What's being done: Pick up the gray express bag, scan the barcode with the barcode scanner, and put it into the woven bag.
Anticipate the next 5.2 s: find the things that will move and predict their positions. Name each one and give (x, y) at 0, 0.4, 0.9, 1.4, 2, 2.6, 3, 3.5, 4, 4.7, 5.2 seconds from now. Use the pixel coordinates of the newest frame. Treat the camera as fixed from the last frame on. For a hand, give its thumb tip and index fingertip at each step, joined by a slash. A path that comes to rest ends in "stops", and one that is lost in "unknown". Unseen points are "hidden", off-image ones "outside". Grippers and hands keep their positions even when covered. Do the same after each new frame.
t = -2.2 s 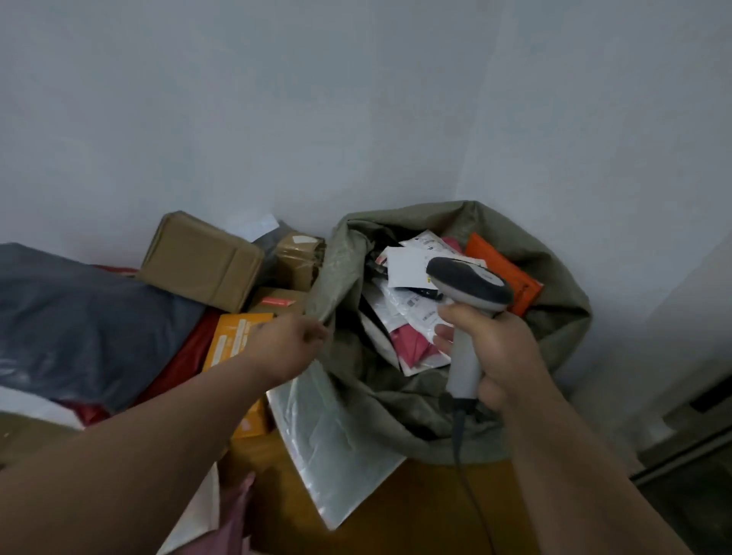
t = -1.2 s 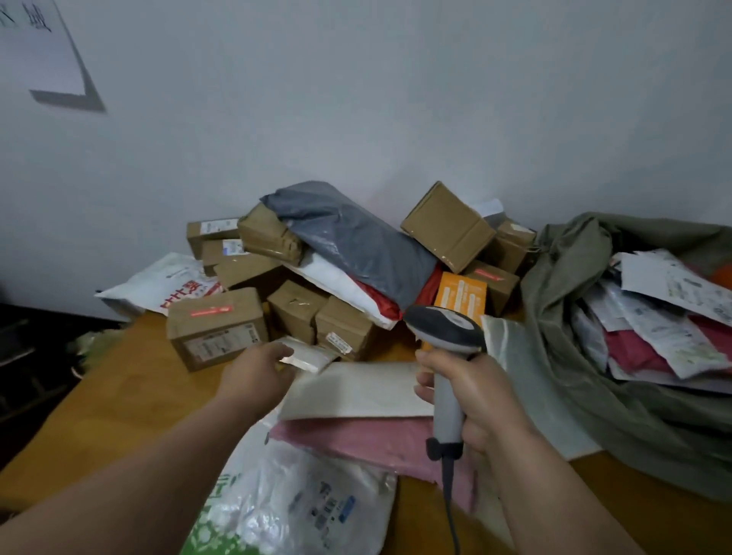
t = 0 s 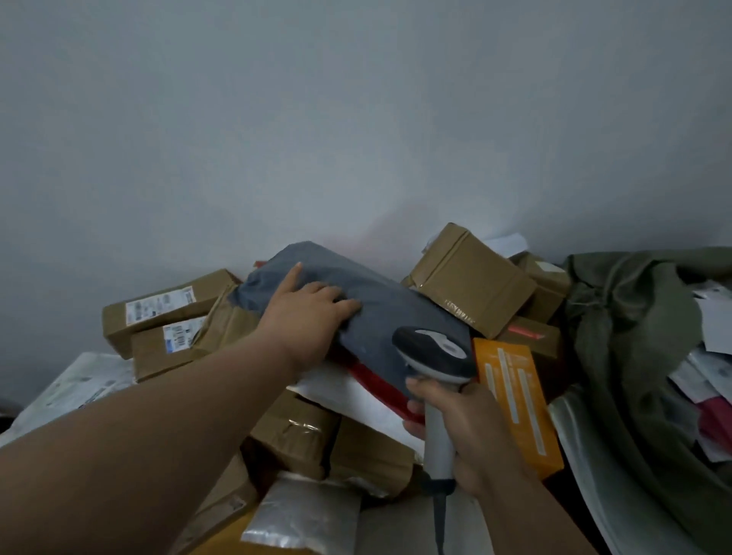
handheld barcode scanner: (437, 378) (483, 347) outside outside (200, 514) (244, 520) outside outside outside outside outside
gray plastic express bag: (355, 307) (345, 189) (185, 225) (206, 470) (187, 478) (197, 465) (148, 450) (16, 469) (18, 454) (73, 467) (51, 494)
left hand: (338, 319)/(364, 291) (240, 140)/(238, 151) outside (24, 544)/(35, 535) (76, 485)/(132, 460) (122, 531)/(107, 478) (23, 544)/(41, 491) outside outside outside outside
right hand: (404, 384)/(412, 370) (440, 351)/(445, 342) outside/(307, 544) outside/(373, 520) (137, 547)/(159, 506) (187, 541)/(208, 511) outside outside outside unknown

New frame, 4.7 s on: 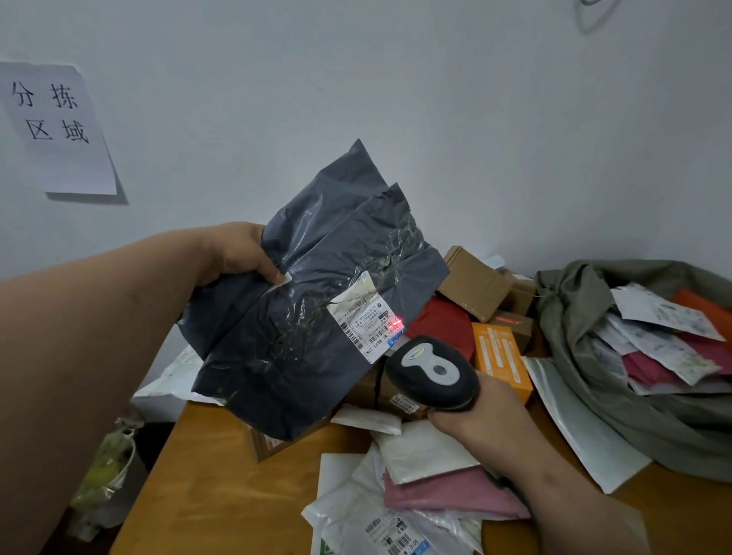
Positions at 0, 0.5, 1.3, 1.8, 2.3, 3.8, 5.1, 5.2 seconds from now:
handheld barcode scanner: (435, 379) (443, 384) (464, 388) (551, 392) (660, 410) outside (657, 289) (646, 299)
gray plastic express bag: (312, 298) (311, 300) (326, 307) (408, 302) (504, 309) (635, 299) stops
left hand: (282, 291)/(287, 271) (283, 295)/(290, 274) (303, 303)/(307, 276) (381, 300)/(375, 289) (488, 304)/(481, 308) (611, 198)/(611, 204) (561, 253)/(555, 257) (579, 280)/(574, 278)
right hand: (434, 412)/(446, 400) (443, 417)/(456, 408) (460, 419)/(478, 412) (525, 413)/(526, 407) (616, 408)/(618, 402) outside (635, 290)/(640, 288) (628, 299)/(629, 298)

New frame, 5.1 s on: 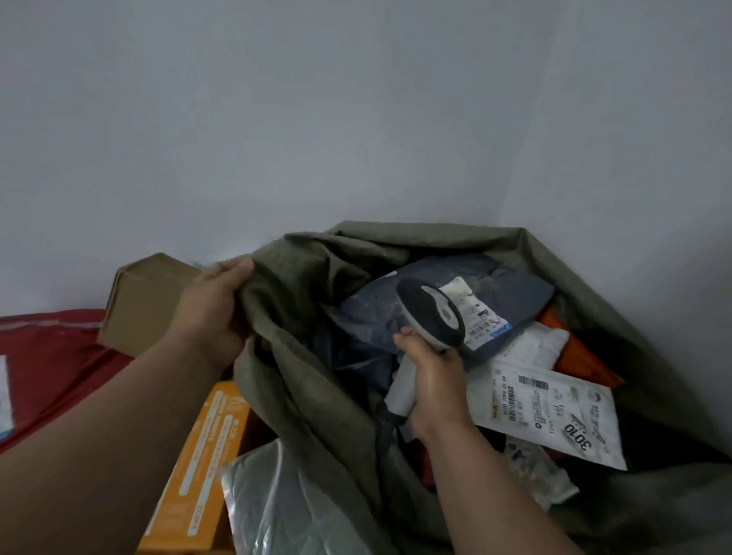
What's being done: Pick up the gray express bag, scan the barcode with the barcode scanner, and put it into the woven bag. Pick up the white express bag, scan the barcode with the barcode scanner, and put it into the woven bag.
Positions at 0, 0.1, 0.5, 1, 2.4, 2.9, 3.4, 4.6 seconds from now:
handheld barcode scanner: (424, 331) (414, 346) (429, 407) outside outside hidden hidden hidden
left hand: (268, 270)/(277, 271) (299, 321)/(301, 313) (261, 335)/(259, 325) outside outside outside unknown
right hand: (389, 335)/(394, 332) (381, 352)/(384, 350) (394, 415)/(396, 409) outside outside unknown

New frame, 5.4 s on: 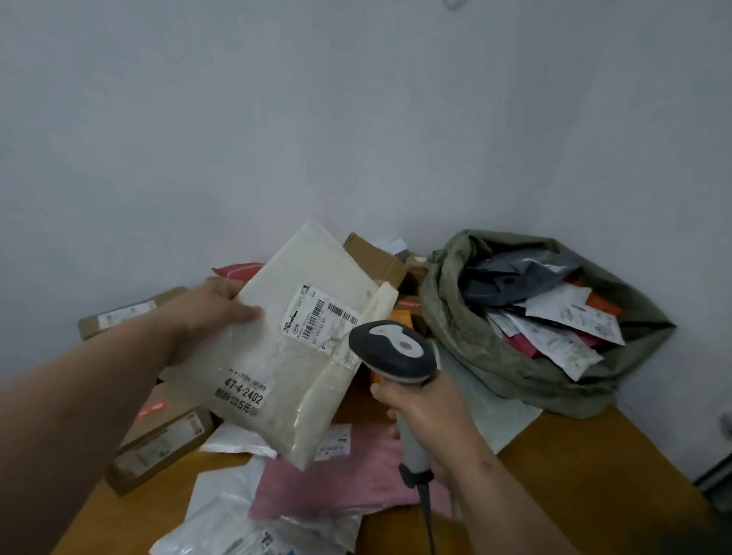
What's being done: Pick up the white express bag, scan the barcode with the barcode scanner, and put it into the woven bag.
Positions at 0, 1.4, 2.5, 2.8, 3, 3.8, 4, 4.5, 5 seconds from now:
handheld barcode scanner: (397, 370) (564, 253) (459, 286) (405, 314) (383, 332) (311, 397) (302, 403) (310, 410) (317, 412)
large off-white padded mailer: (288, 341) (508, 263) stops
small white express pouch: hidden hidden (255, 436) (255, 436) (255, 436) (255, 436) (262, 435) (263, 422) (235, 402)
green woven sack: (538, 320) (523, 327) (521, 319) stops
left hand: (257, 315)/(267, 306) (458, 236)/(455, 243) (333, 284)/(334, 283) (265, 315)/(266, 314) (247, 338)/(250, 341) (232, 450)/(228, 435) (242, 447)/(241, 418) (231, 419)/(239, 415) (206, 413)/(219, 407)
right hand: (373, 391)/(378, 382) (550, 256)/(550, 256) (438, 285)/(438, 284) (380, 320)/(385, 321) (359, 339)/(363, 341) (289, 409)/(296, 407) (283, 414)/(288, 411) (287, 419)/(294, 412) (289, 423)/(298, 427)

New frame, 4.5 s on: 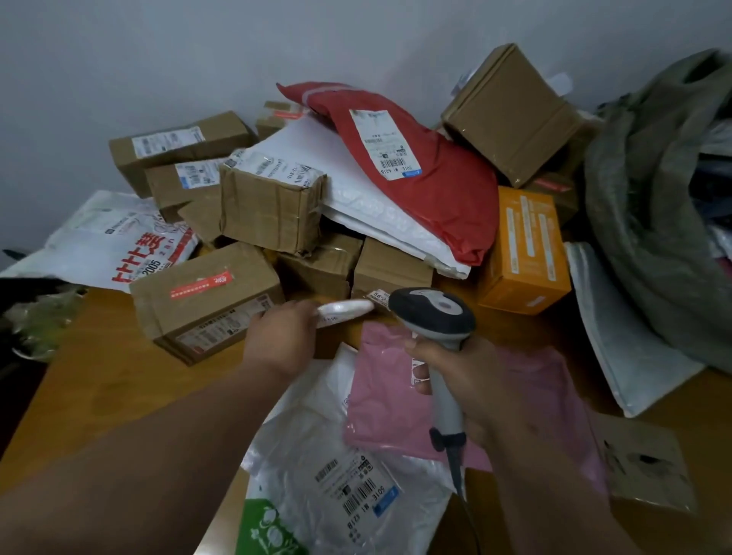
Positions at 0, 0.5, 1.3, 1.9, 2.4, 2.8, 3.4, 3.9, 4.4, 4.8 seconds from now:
handheld barcode scanner: (436, 336) (491, 377) outside (638, 529) outside outside outside outside (593, 369) (524, 415)
small white express pouch: (341, 311) (323, 300) (319, 277) (345, 280) (541, 252) (685, 194) outside outside stops
left hand: (311, 312)/(319, 306) (295, 326)/(316, 323) (279, 347)/(286, 324) (313, 345)/(319, 320) (554, 298)/(579, 270) (718, 185)/(694, 141) outside (595, 160)/(594, 171) (335, 367)/(339, 371) (346, 444)/(343, 453)
right hand: (402, 343)/(410, 333) (446, 388)/(451, 389) outside outside/(560, 532) outside outside outside outside (544, 374)/(541, 376) (481, 431)/(484, 426)

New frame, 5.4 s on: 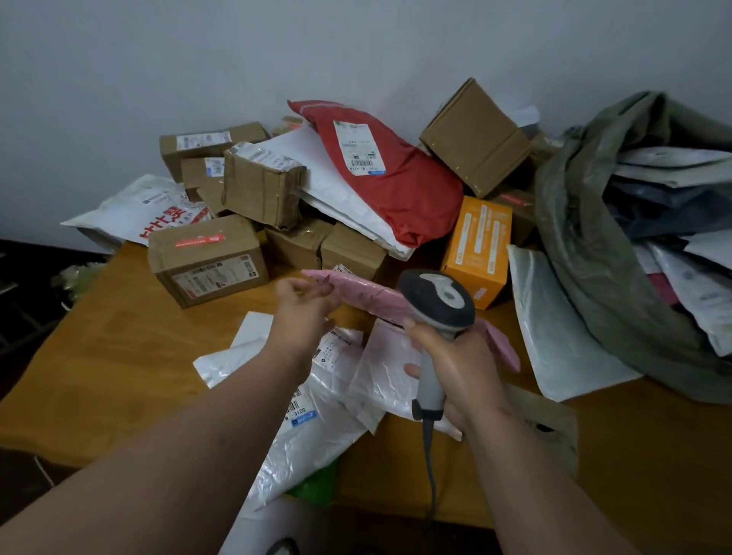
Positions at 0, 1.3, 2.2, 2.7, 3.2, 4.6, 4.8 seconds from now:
handheld barcode scanner: (436, 320) (519, 266) (268, 314) (265, 309) (323, 298) outside outside
square white bubble mailer: (391, 372) (373, 261) (129, 196) (107, 190) (165, 189) (667, 145) outside
pink plastic express bag: (383, 303) (406, 344) stops
left hand: (333, 296)/(315, 279) (298, 248)/(309, 263) (146, 222)/(153, 208) (132, 220)/(141, 208) (177, 219)/(173, 207) (571, 157)/(572, 159) (689, 147)/(674, 145)
right hand: (403, 319)/(417, 311) (482, 257)/(482, 261) (214, 328)/(237, 331) (209, 322)/(232, 328) (269, 310)/(284, 321) (693, 213)/(688, 209) outside

